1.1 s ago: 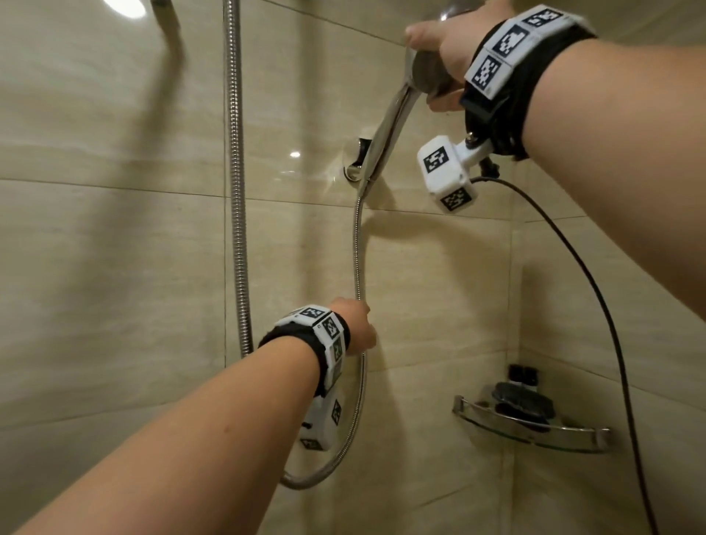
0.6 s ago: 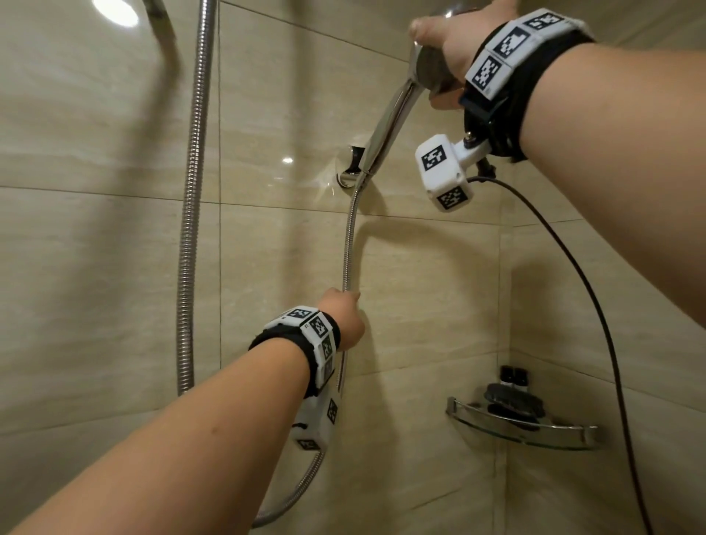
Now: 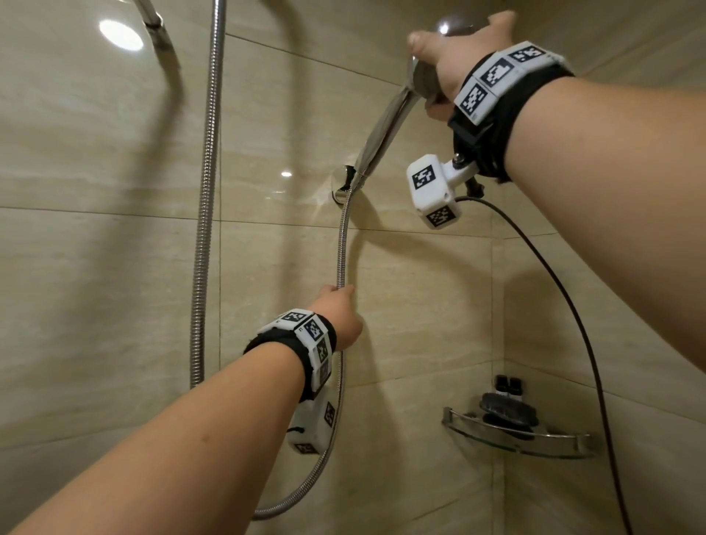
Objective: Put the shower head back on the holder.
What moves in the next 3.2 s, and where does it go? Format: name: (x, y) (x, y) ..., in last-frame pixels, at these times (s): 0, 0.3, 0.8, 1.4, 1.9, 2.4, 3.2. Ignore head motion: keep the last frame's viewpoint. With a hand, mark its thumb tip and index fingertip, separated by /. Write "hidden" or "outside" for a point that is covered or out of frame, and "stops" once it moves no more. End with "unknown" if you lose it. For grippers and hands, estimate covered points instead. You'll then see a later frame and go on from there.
chrome handheld shower head: (406, 99) (407, 94) (408, 73) (381, 81) (384, 89) (387, 96) (390, 101)
flexible metal shower hose: (272, 511) (278, 519) (277, 494) (275, 499) (271, 499) (277, 515) (284, 476)
left hand: (349, 317)/(349, 286) (351, 312)/(350, 280) (347, 299)/(349, 269) (340, 306)/(343, 284) (345, 318)/(345, 291) (358, 332)/(350, 292) (368, 336)/(352, 298)
right hand: (403, 30)/(485, 24) (404, 24)/(482, 24) outside/(476, 8) (365, 19)/(409, 43) (369, 35)/(395, 65) (374, 40)/(447, 19) (391, 59)/(457, 37)

